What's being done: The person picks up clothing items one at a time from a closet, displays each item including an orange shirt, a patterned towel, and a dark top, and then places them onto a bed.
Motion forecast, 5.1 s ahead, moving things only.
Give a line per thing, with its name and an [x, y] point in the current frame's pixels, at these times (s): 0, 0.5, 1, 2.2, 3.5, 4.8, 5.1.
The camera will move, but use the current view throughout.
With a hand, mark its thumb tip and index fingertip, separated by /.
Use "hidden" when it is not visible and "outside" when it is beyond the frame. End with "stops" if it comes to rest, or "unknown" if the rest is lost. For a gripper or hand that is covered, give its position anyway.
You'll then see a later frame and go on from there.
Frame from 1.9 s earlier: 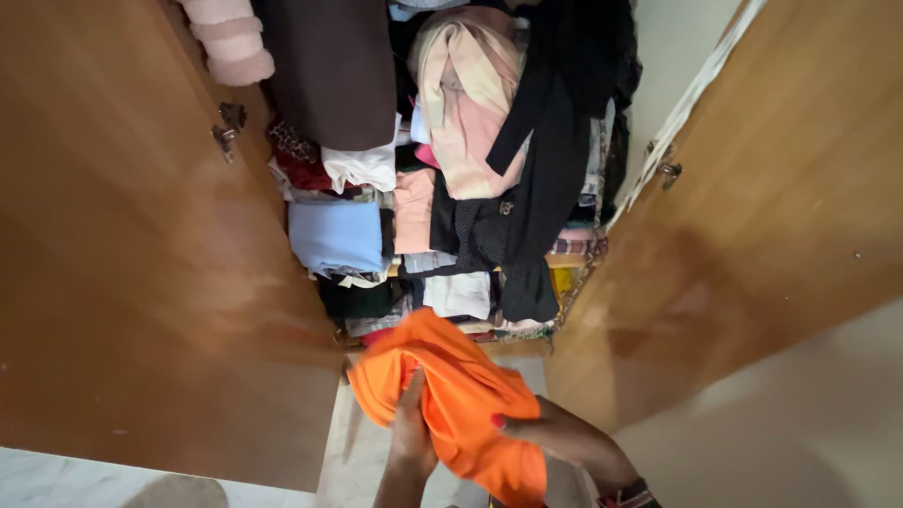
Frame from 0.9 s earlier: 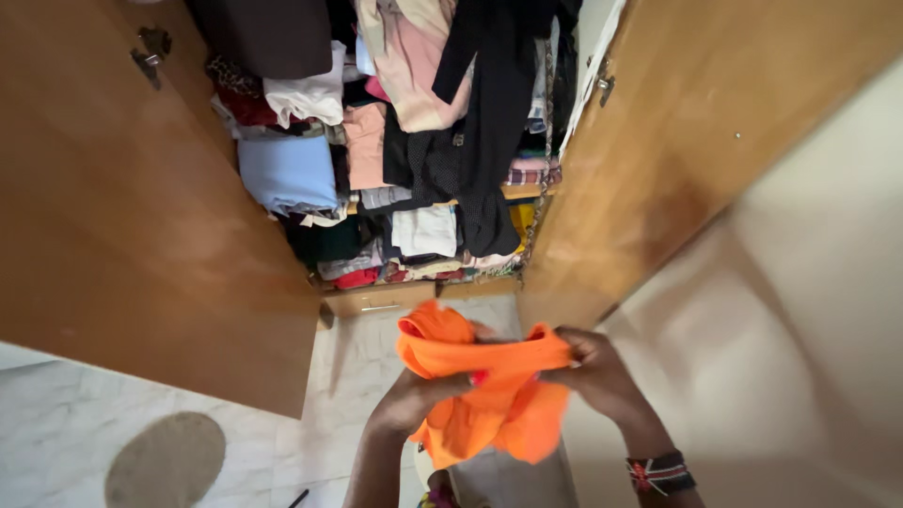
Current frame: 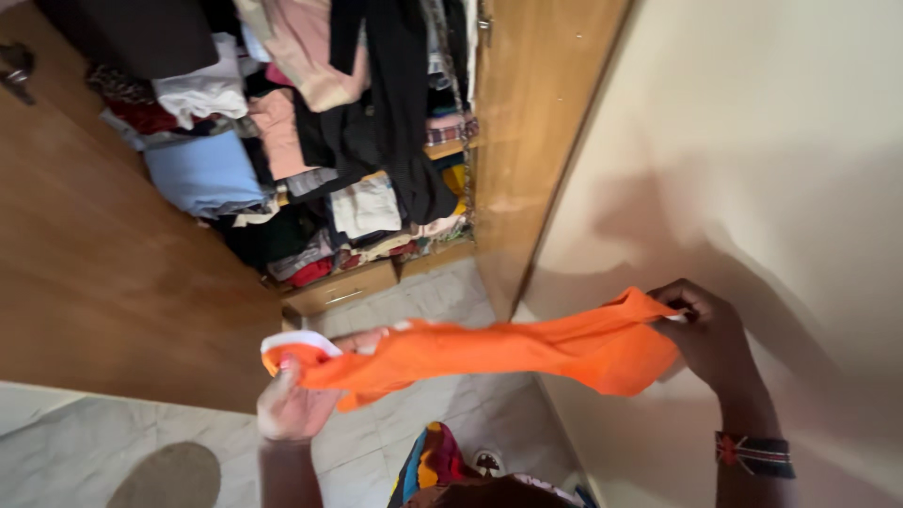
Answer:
orange shirt: [494, 350] [499, 392] [456, 415] outside outside outside outside
left hand: [286, 367]/[334, 359] [386, 414]/[391, 405] [367, 385]/[353, 381] outside outside outside outside
right hand: [652, 323]/[655, 307] [624, 361]/[631, 354] [584, 427]/[597, 422] outside outside outside outside

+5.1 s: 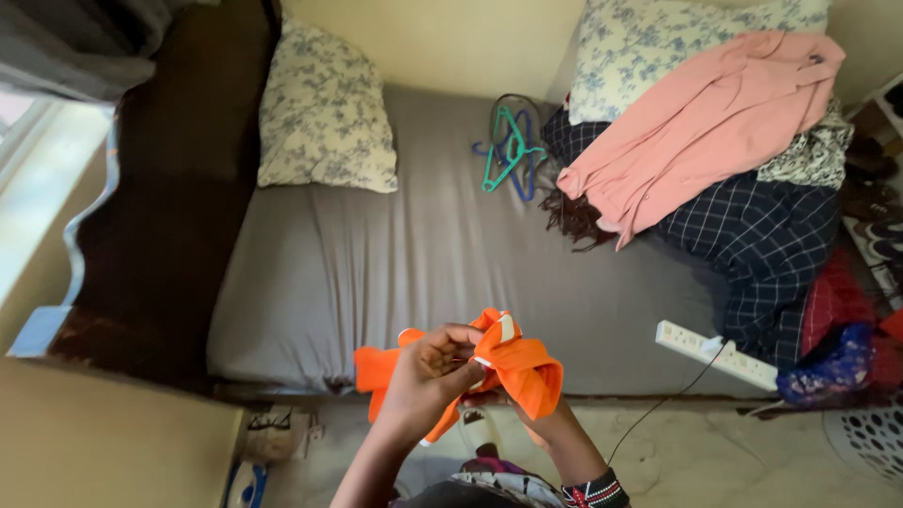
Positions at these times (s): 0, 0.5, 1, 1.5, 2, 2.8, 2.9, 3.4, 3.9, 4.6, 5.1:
orange shirt: [511, 364] [598, 255] [838, 115] [838, 115] [838, 115] hidden hidden hidden hidden hidden hidden
left hand: [480, 367]/[487, 344] [445, 308]/[452, 294] [453, 283]/[457, 276] [438, 287]/[445, 279] [354, 362]/[358, 348] outside outside outside outside outside outside
right hand: [492, 354]/[480, 327] [653, 228]/[639, 218] [817, 122]/[805, 115] [526, 250]/[503, 249] [433, 297]/[409, 299] outside outside outside outside outside outside

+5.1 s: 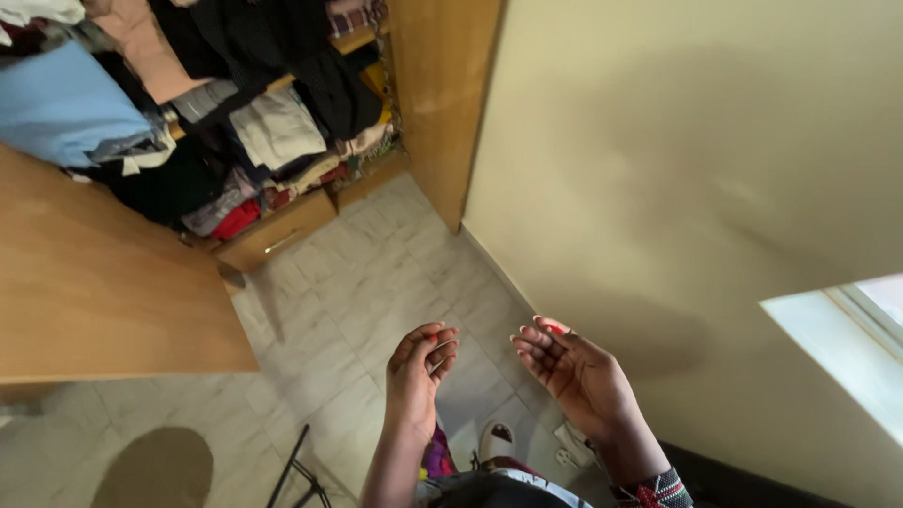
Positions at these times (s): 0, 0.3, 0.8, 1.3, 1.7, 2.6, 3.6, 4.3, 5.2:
pink and cream plaid scarf: hidden outside outside outside outside outside outside [113, 15] [159, 75]
left hand: [429, 339]/[439, 328] [371, 305]/[380, 295] [275, 293]/[283, 283] [234, 244]/[244, 238] [227, 142]/[234, 135] outside outside [133, 34]/[144, 26] [203, 142]/[229, 128]
right hand: [563, 328]/[538, 322] [501, 282]/[480, 280] [400, 220]/[385, 223] [360, 97]/[352, 107] [345, 18]/[330, 25] outside outside [170, 19]/[143, 2] [204, 187]/[193, 198]

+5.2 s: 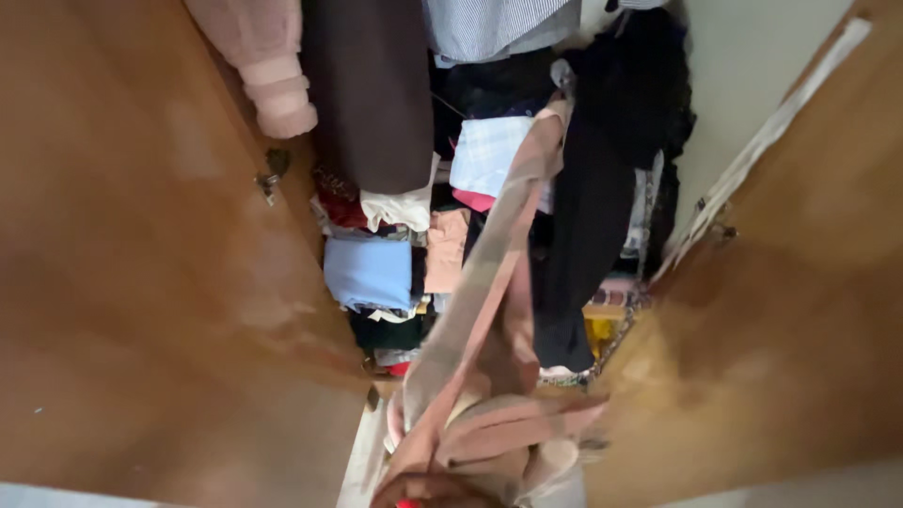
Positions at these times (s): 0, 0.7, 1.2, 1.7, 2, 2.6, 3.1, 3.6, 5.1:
pink and cream plaid scarf: [463, 360] [456, 411] [522, 327] [533, 291] [509, 258] [395, 215] [404, 294] [494, 336] outside
left hand: [451, 411]/[477, 404] [434, 448]/[469, 444] [474, 360]/[504, 359] [507, 276]/[509, 287] [478, 272]/[484, 271] [455, 271]/[460, 270] [451, 280]/[456, 277] [450, 296]/[456, 289] [513, 437]/[532, 439]
right hand: [423, 458]/[406, 442] [555, 316]/[523, 321] [530, 302]/[527, 306] [600, 220]/[578, 211] [563, 166]/[561, 156] [581, 182]/[597, 166] [580, 193]/[588, 173] [513, 307]/[496, 290] outside

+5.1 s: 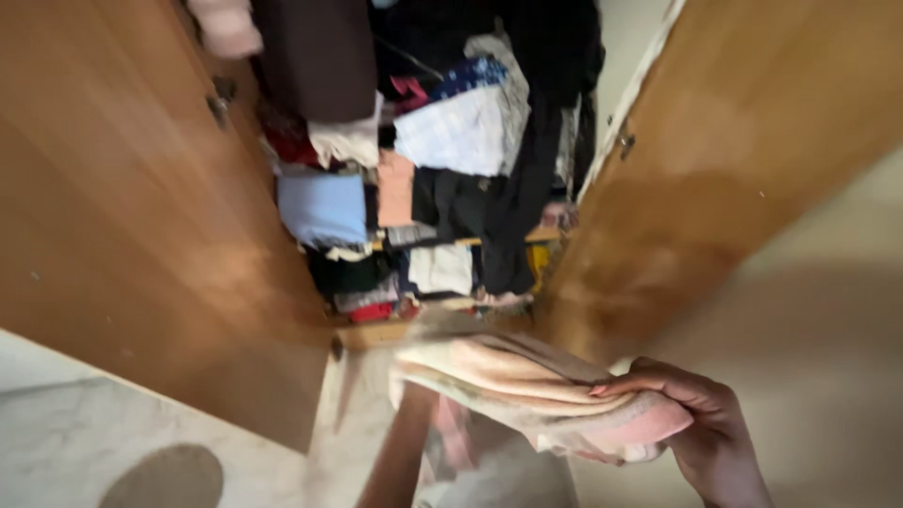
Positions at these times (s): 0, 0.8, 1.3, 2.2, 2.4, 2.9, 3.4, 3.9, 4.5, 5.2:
pink and cream plaid scarf: [529, 395] [523, 461] [517, 442] [507, 466] [515, 455] [524, 461] [532, 493] outside outside outside
left hand: [470, 337]/[486, 337] [492, 428]/[509, 429] [393, 372]/[411, 364] [385, 345]/[394, 338] [360, 307]/[369, 305] [352, 282]/[364, 281] [361, 299]/[348, 278] [421, 348]/[423, 338] outside outside
right hand: [662, 431]/[617, 392] [649, 415]/[585, 428] [735, 420]/[714, 425] outside/[709, 505] outside outside outside outside outside outside

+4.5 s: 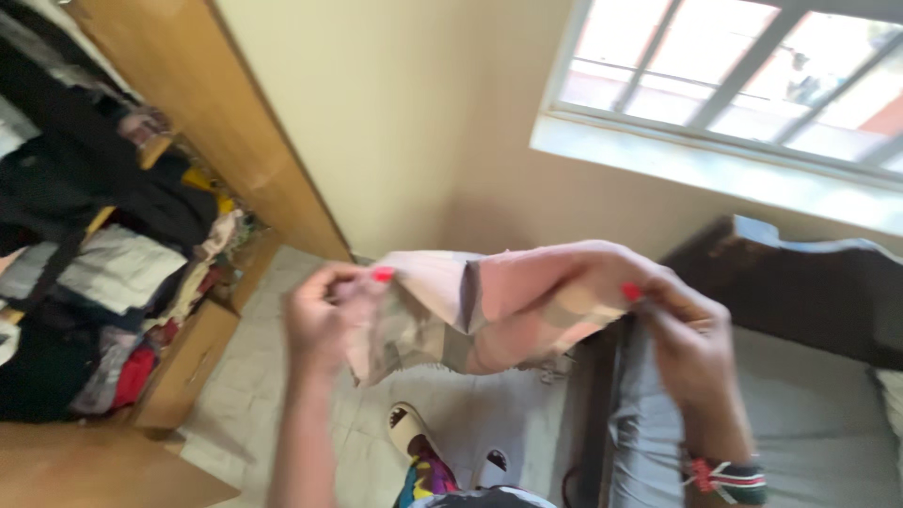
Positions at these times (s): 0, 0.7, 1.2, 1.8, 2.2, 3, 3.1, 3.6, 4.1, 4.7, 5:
pink and cream plaid scarf: [487, 310] [721, 432] [789, 485] outside [898, 484] outside outside outside hidden hidden hidden
left hand: [379, 286]/[368, 280] [724, 370]/[715, 356] [818, 495]/[878, 479] [747, 469]/[770, 435] [783, 411]/[796, 397] outside outside outside outside outside outside
right hand: [636, 299]/[623, 268] [762, 432]/[771, 369] [752, 456]/[773, 435] outside outside outside outside outside outside outside outside

